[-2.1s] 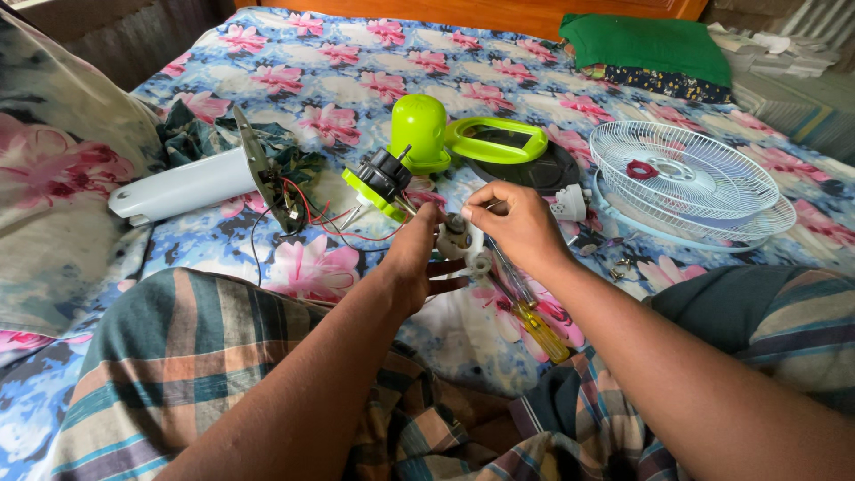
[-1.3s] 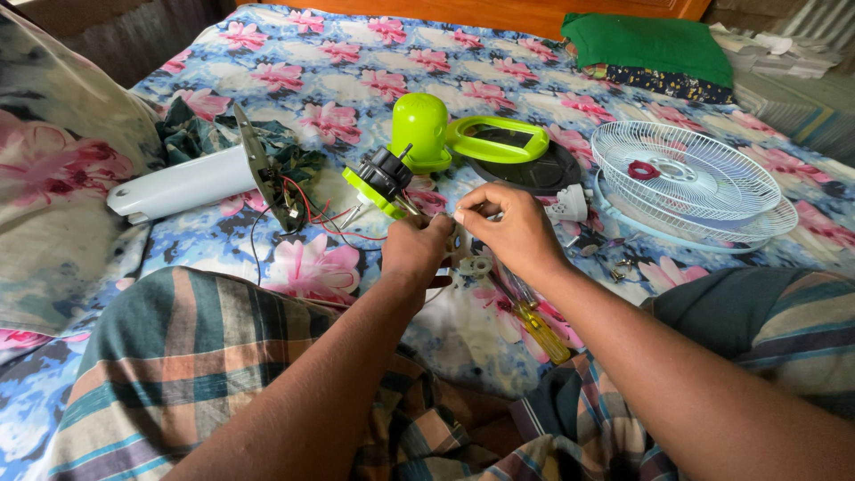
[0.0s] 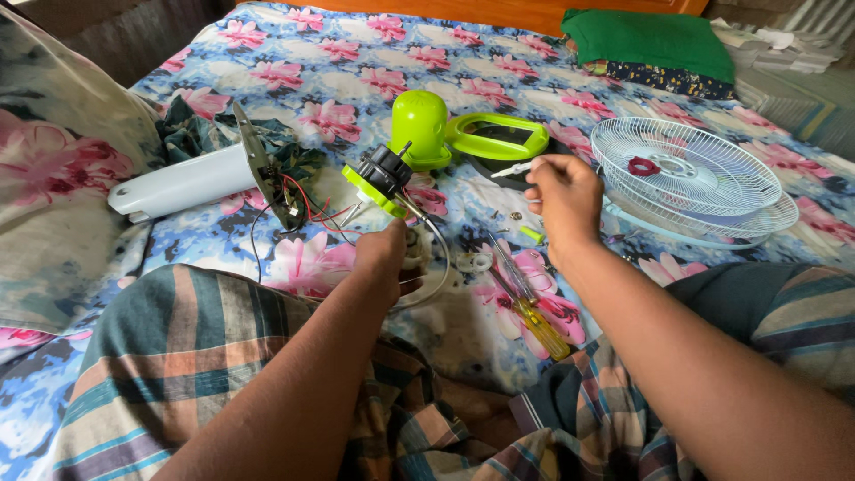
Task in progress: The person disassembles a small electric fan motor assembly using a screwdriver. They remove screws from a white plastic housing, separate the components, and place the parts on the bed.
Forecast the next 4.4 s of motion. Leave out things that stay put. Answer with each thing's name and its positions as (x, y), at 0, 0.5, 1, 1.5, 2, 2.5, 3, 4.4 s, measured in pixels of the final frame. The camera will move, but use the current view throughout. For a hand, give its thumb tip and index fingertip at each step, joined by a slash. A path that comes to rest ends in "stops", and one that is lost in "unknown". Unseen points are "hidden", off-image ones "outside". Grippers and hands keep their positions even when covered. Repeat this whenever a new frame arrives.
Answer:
white plastic gearbox housing: (412, 251) (407, 268) (413, 271) (421, 275) stops
white plastic gear shaft: (513, 170) (512, 175) (509, 179) (494, 192) (472, 196) (476, 211) (526, 202) (492, 206)
white plastic gearbox cover plate: (473, 261) (473, 261) (473, 261) (473, 261) (473, 261) (473, 261) hidden (476, 213)
left hand: (405, 220)/(411, 239) (402, 236)/(398, 252) (400, 232)/(387, 256) (411, 201)/(404, 195) (457, 195)/(456, 201) (473, 211)/(471, 216) (476, 262)/(468, 233) (490, 235)/(473, 199)
right hand: (534, 166)/(532, 166) (535, 167)/(532, 172) (532, 171)/(529, 176) (509, 186)/(508, 190) (491, 194)/(488, 203) (480, 226)/(479, 217) (528, 196)/(529, 199) (495, 215)/(483, 205)

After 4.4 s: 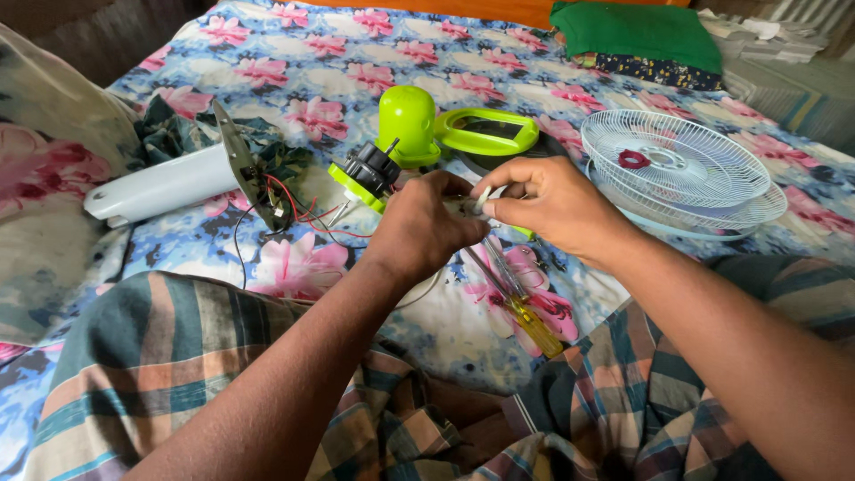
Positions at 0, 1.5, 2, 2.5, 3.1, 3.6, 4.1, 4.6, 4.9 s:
white plastic gear shaft: (482, 200) (455, 170) (411, 162) (381, 150) (428, 175) (425, 179) (437, 190) (423, 195) (428, 195)
white plastic gearbox cover plate: (466, 208) (448, 182) (405, 176) (378, 164) (425, 200) (422, 202) (434, 213) stops
left hand: (481, 230)/(463, 194) (473, 199)/(453, 175) (432, 195)/(409, 166) (407, 183)/(389, 159) (448, 210)/(432, 187) (446, 210)/(429, 191) (457, 229)/(450, 207) (450, 215)/(449, 218) (450, 218)/(451, 223)

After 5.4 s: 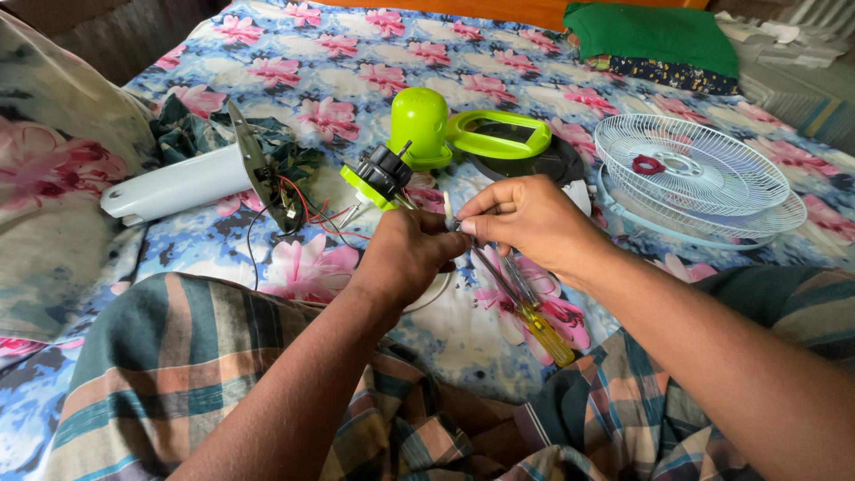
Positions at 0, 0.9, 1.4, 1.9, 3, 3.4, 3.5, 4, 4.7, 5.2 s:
white plastic gear shaft: (449, 210) (468, 216) (476, 194) (467, 184) (442, 177) (456, 192) (455, 193) (455, 194) (441, 180) (447, 151)
white plastic gearbox cover plate: (452, 226) (459, 232) (449, 212) (460, 208) (438, 200) hidden hidden hidden (442, 217) (444, 207)
left hand: (466, 242)/(461, 247) (469, 246)/(463, 234) (468, 221)/(465, 212) (456, 209)/(459, 208) (435, 201)/(439, 200) (447, 215)/(454, 218) (446, 216)/(454, 219) (449, 216)/(455, 220) (436, 197)/(445, 202) (443, 179)/(451, 175)
right hand: (467, 228)/(461, 223) (473, 232)/(467, 221) (480, 212)/(473, 199) (486, 206)/(478, 204) (487, 215)/(479, 210) (464, 212)/(459, 202) (465, 212)/(459, 202) (465, 215)/(461, 207) (484, 280)/(481, 280) (481, 303)/(488, 312)

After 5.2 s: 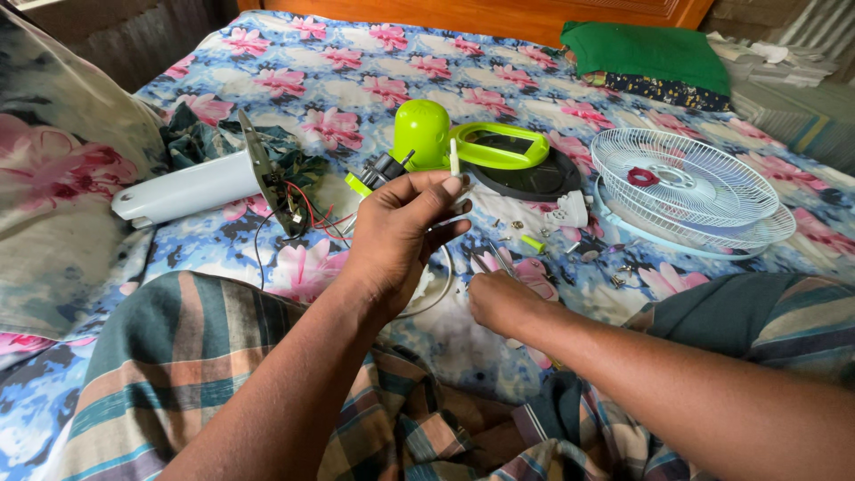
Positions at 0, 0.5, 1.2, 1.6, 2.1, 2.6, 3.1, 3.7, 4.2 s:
white plastic gear shaft: (454, 159) (499, 181) (501, 183) (498, 189) (493, 206) (491, 219) (484, 232) (481, 239) (476, 242)
white plastic gearbox cover plate: (450, 211) (473, 196) (478, 192) (475, 200) (475, 233) (474, 242) (466, 247) (458, 245) (458, 245)
left hand: (449, 185)/(457, 181) (481, 205)/(475, 185) (480, 205)/(483, 182) (480, 210)/(480, 194) (479, 225)/(477, 221) (471, 234)/(471, 232) (465, 239)/(459, 222) (460, 239)/(450, 220) (456, 236)/(446, 219)
right hand: (482, 308)/(489, 317) (521, 179)/(514, 176) (511, 184)/(491, 184) (499, 207)/(487, 193) (494, 223)/(488, 217) (487, 241)/(484, 225) (482, 255)/(480, 239) stops

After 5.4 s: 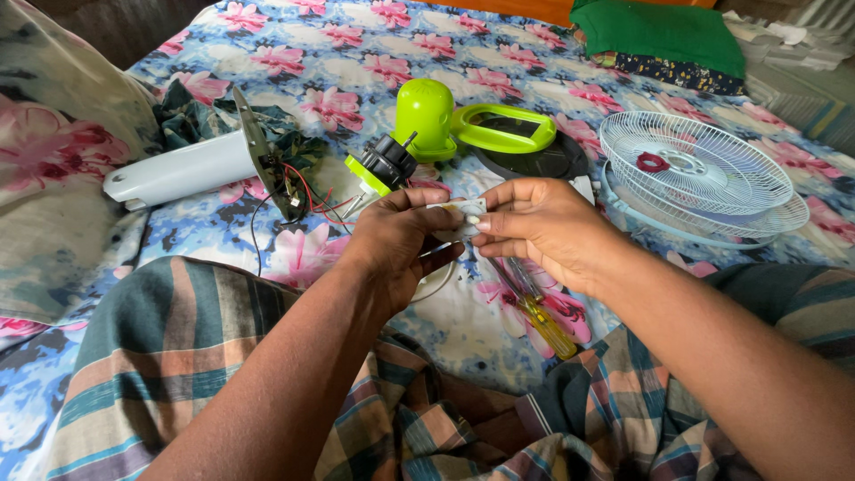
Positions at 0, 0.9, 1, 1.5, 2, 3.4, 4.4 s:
white plastic gear shaft: (472, 219) (466, 213) (462, 215) (438, 210) (440, 208) (476, 195) (497, 184)
white plastic gearbox cover plate: (461, 219) (456, 227) (453, 228) (431, 223) (433, 219) (463, 208) (479, 198)
left hand: (451, 213)/(440, 197) (441, 216)/(439, 215) (442, 218)/(440, 219) (424, 214)/(420, 214) (422, 208)/(420, 213) (440, 196)/(445, 203) (445, 204)/(462, 197)
right hand: (485, 218)/(482, 210) (484, 223)/(477, 203) (482, 225)/(475, 205) (462, 337)/(452, 330) (434, 324)/(437, 323) (487, 201)/(493, 208) (509, 188)/(518, 195)

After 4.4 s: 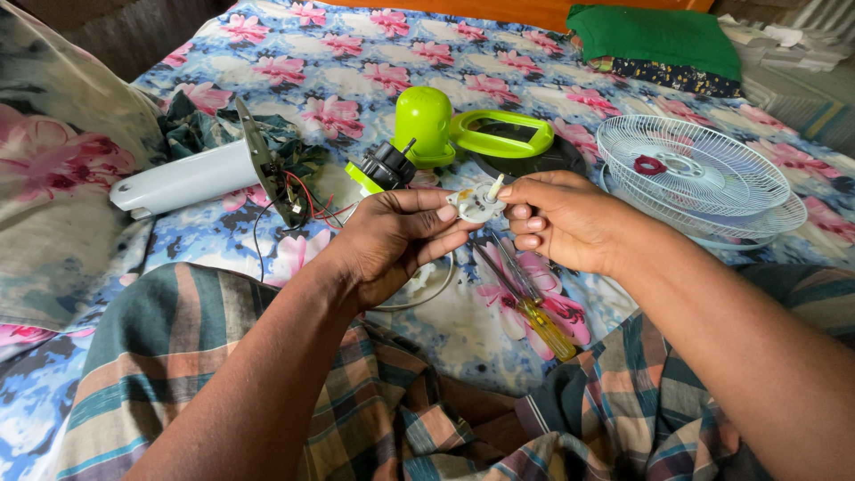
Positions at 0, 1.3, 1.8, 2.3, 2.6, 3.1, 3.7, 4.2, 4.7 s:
white plastic gear shaft: (494, 190) (482, 190) (477, 188) (476, 190) (472, 196) (467, 204) (463, 206) (472, 212) (489, 227)
white plastic gearbox cover plate: (477, 204) (466, 208) (463, 207) (463, 212) (461, 215) (457, 222) (456, 221) (465, 228) (476, 239)
left hand: (444, 210)/(461, 203) (436, 193)/(459, 201) (433, 190)/(458, 207) (440, 194)/(455, 204) (442, 198)/(455, 207) (448, 216)/(460, 221) (441, 216)/(453, 222) (449, 218)/(462, 226) (460, 228)/(469, 234)
right hand: (506, 194)/(515, 200) (497, 198)/(503, 209) (493, 201)/(496, 214) (489, 204)/(494, 216) (485, 209)/(491, 220) (479, 217)/(488, 230) (522, 201)/(513, 205) (520, 200)/(508, 199) (511, 214)/(503, 211)

